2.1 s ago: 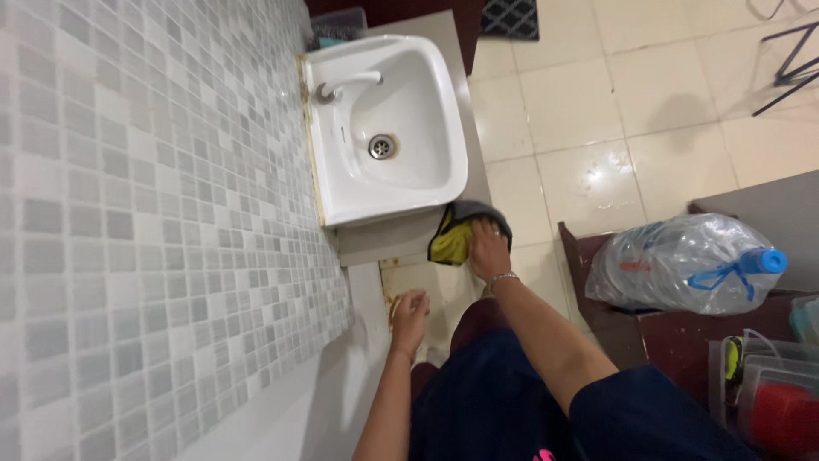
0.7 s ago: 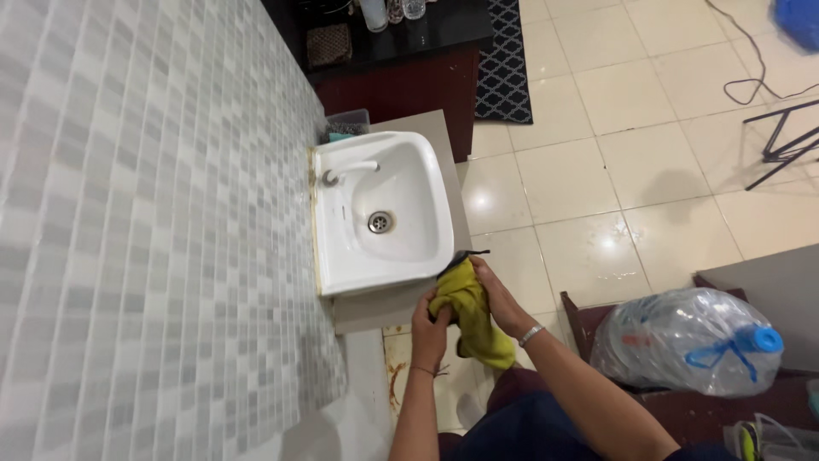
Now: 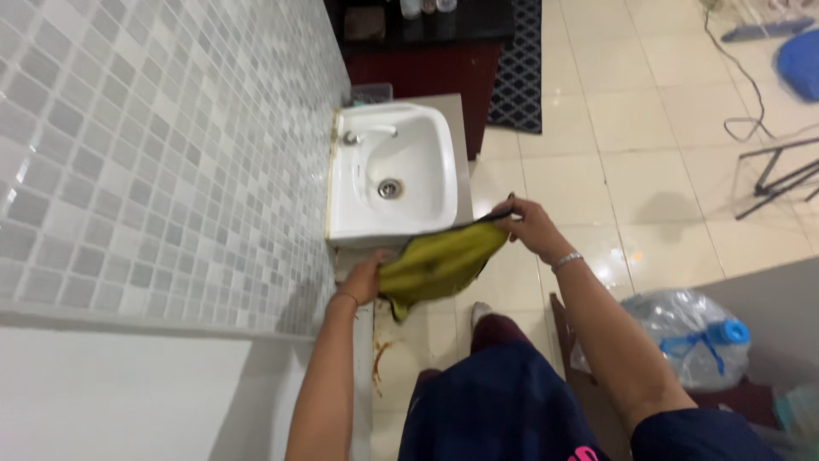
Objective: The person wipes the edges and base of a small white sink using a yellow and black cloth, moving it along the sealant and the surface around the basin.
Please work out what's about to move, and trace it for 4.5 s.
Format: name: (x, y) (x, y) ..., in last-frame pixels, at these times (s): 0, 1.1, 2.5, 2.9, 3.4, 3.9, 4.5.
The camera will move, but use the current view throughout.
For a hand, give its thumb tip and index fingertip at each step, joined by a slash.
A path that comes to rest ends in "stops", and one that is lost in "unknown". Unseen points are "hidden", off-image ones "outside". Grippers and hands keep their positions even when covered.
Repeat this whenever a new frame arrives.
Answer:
yellow and dark grey cloth: (442, 261) (424, 163) (472, 191) (483, 184) (451, 258) (455, 278) (484, 260)
left hand: (385, 275)/(393, 252) (360, 159)/(359, 158) (464, 174)/(475, 162) (464, 184)/(458, 180) (422, 245)/(419, 237) (419, 273)/(417, 262) (458, 254)/(457, 243)
right hand: (496, 221)/(493, 214) (436, 110)/(435, 106) (499, 168)/(492, 159) (508, 187)/(508, 178) (484, 245)/(486, 241) (495, 278)/(493, 272) (527, 243)/(518, 234)

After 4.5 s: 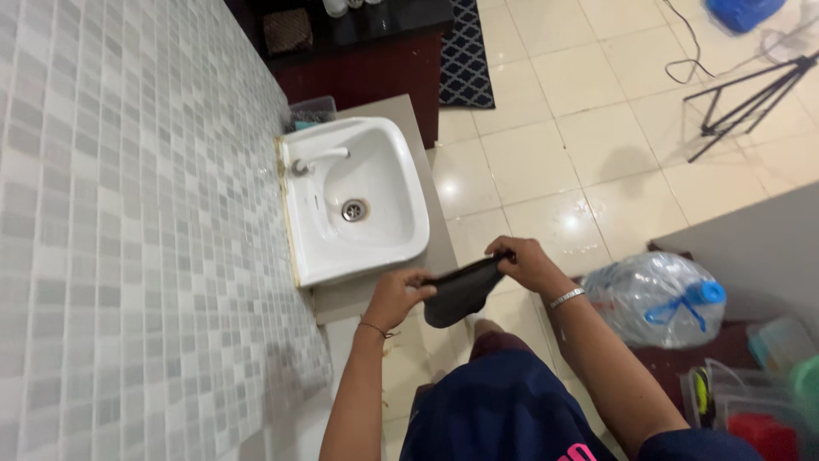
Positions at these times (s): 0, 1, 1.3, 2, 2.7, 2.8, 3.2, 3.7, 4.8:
yellow and dark grey cloth: (461, 291) (422, 219) (425, 221) (428, 245) (433, 299) (440, 312) (447, 314) (487, 278) (527, 215)
left hand: (433, 293)/(430, 278) (403, 225)/(384, 225) (402, 225)/(398, 229) (404, 254)/(395, 239) (414, 329)/(417, 313) (421, 334)/(426, 321) (416, 331)/(399, 307) (490, 263)/(482, 252) (475, 215)/(470, 210)
right hand: (502, 264)/(491, 255) (440, 203)/(443, 194) (447, 204)/(447, 209) (456, 244)/(455, 246) (461, 281)/(460, 288) (464, 283)/(465, 290) (451, 292)/(455, 290) (497, 256)/(498, 252) (554, 199)/(551, 201)

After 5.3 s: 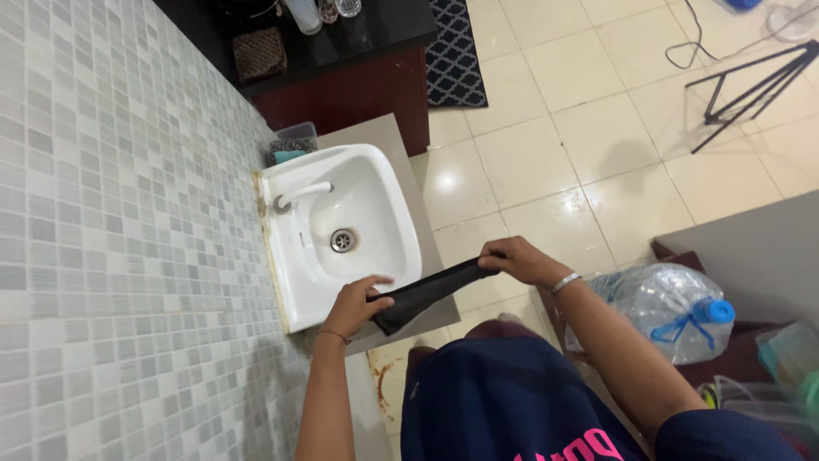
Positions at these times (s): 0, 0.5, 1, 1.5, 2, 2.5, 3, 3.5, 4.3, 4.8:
yellow and dark grey cloth: (429, 292) (398, 233) (401, 228) (401, 224) (407, 223) (407, 212) (397, 197) (398, 203) (378, 228) (376, 173)
left hand: (391, 300)/(389, 291) (362, 232)/(341, 212) (408, 210)/(376, 200) (388, 211)/(374, 203) (390, 200)/(387, 197) (381, 192)/(365, 189) (397, 173)/(362, 176) (419, 207)/(377, 202) (359, 277)/(362, 278) (311, 229)/(310, 242)
right hand: (481, 264)/(485, 265) (444, 208)/(451, 187) (468, 236)/(469, 226) (416, 205)/(411, 197) (420, 202)/(418, 198) (414, 182)/(413, 185) (457, 182)/(453, 186) (460, 232)/(456, 232) (385, 250)/(388, 214) (371, 178)/(371, 140)

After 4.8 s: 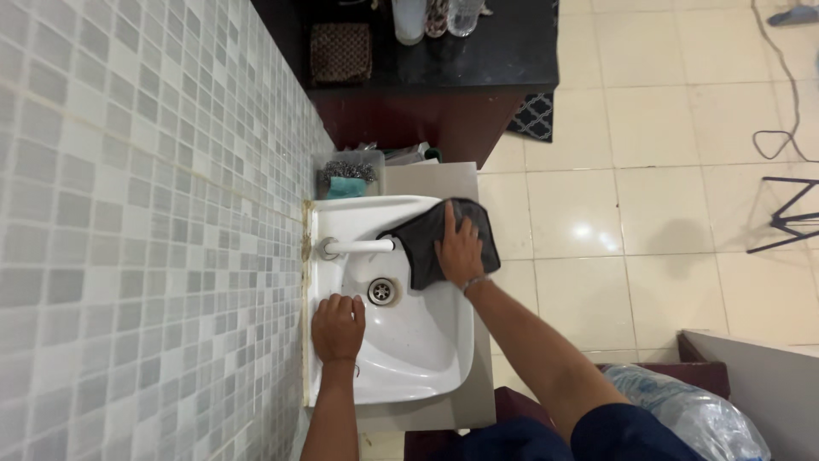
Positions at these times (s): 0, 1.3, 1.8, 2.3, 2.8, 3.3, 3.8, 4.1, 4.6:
yellow and dark grey cloth: (444, 243) (441, 295) (398, 273) (402, 309) (438, 345) (431, 244) (440, 265) (446, 347) (439, 298)
right hand: (436, 245)/(450, 204) (438, 303)/(437, 275) (376, 292)/(392, 255) (398, 335)/(383, 314) (439, 367)/(434, 327) (430, 252)/(462, 209) (444, 282)/(444, 244) (449, 366)/(445, 337) (441, 307)/(443, 289)

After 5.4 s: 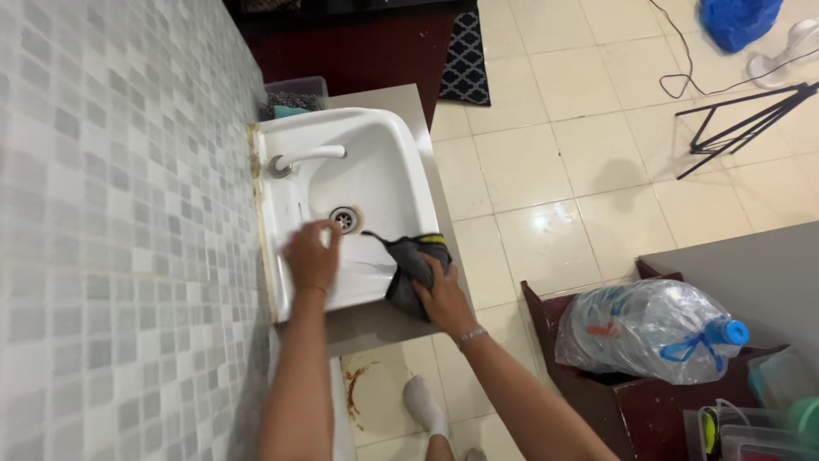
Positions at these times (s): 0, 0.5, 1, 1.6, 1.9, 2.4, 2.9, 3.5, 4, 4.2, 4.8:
yellow and dark grey cloth: (415, 271) (462, 416) outside outside outside (400, 399) (357, 326) (350, 322) (377, 323) (418, 311) (446, 260)
left hand: (340, 228)/(335, 230) (451, 404)/(443, 390) outside outside outside (331, 396)/(322, 389) (309, 317)/(287, 318) (348, 328)/(315, 310) (383, 333)/(348, 308) (421, 339)/(403, 298) (475, 283)/(461, 250)
right hand: (416, 286)/(425, 254) (482, 432)/(481, 396) outside outside outside (457, 388)/(459, 375) (407, 302)/(410, 300) (374, 343)/(348, 318) (408, 346)/(383, 311) (441, 333)/(430, 292) (504, 296)/(510, 266)

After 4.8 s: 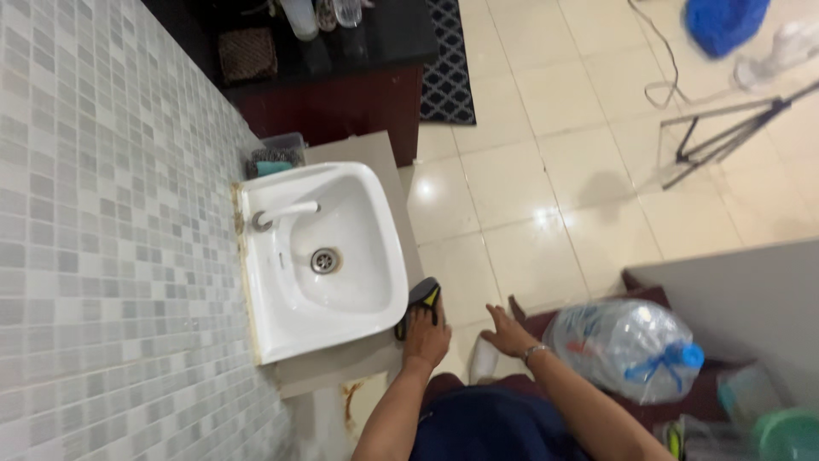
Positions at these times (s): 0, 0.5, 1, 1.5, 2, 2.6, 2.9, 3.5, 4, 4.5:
yellow and dark grey cloth: (421, 303) (405, 224) (401, 150) (373, 135) (373, 123) (420, 104) (480, 138) (560, 264) (499, 192) (450, 174)
left hand: (449, 326)/(435, 294) (424, 238)/(410, 215) (409, 149)/(377, 141) (377, 125)/(344, 136) (407, 114)/(364, 115) (441, 133)/(433, 133) (472, 177)/(472, 188) (513, 232)/(506, 245) (503, 200)/(496, 216) (469, 206)/(464, 212)
right hand: (479, 334)/(486, 303) (517, 277)/(518, 252) (498, 212)/(494, 197) (482, 121)/(473, 110) (422, 102)/(394, 94) (428, 81)/(420, 90) (466, 109)/(455, 114) (480, 161)/(464, 168) (484, 191)/(477, 197) (425, 151)/(417, 150)

